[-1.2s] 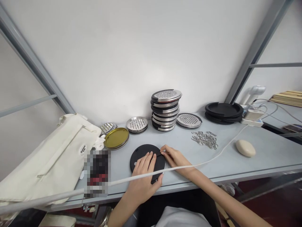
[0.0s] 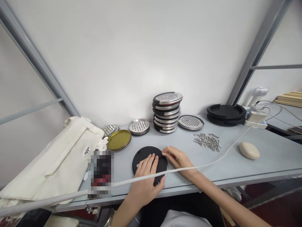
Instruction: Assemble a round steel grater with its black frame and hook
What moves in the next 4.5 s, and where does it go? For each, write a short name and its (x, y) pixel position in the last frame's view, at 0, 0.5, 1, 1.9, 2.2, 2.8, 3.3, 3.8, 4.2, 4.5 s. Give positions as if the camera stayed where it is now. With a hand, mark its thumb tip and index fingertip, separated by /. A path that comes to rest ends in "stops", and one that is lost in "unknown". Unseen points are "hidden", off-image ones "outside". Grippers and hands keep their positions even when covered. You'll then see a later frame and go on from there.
right hand: (164, 153)/(163, 157) (166, 152)/(163, 154) (166, 153)/(163, 154) (165, 155)/(161, 154) (165, 155)/(159, 153) (164, 155)/(160, 153) (165, 154)/(160, 150) (166, 152)/(163, 155) (166, 153)/(164, 153) (166, 154)/(161, 152)

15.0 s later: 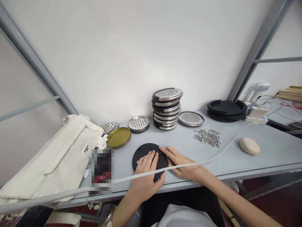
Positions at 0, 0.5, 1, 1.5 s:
round steel grater with black frame: (150, 162) (149, 162) (147, 162) (151, 155)
left hand: (162, 173)/(160, 155) (159, 174)/(161, 156) (154, 174)/(159, 155) (150, 173)/(156, 163)
right hand: (168, 162)/(159, 149) (166, 178)/(159, 150) (162, 167)/(155, 154) (166, 159)/(163, 154)

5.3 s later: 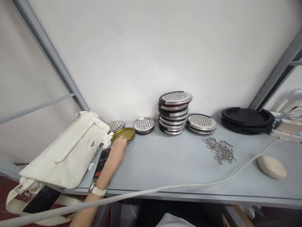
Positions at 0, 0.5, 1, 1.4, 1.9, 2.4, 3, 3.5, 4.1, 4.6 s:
gold round metal plate: (123, 135) (123, 135) (134, 136) (157, 161) stops
perforated steel grater disc: (116, 125) (116, 125) (116, 125) (116, 125) (116, 125) (116, 125) (118, 125) (118, 125) (118, 124) (123, 117)
left hand: (126, 141)/(127, 145) (128, 139)/(128, 140) (136, 150)/(138, 152) (156, 166)/(157, 168) (122, 127)/(120, 124) (121, 127)/(119, 124) (119, 127)/(117, 124) (119, 127)/(117, 124) (119, 121)/(117, 118) (123, 110)/(120, 107)

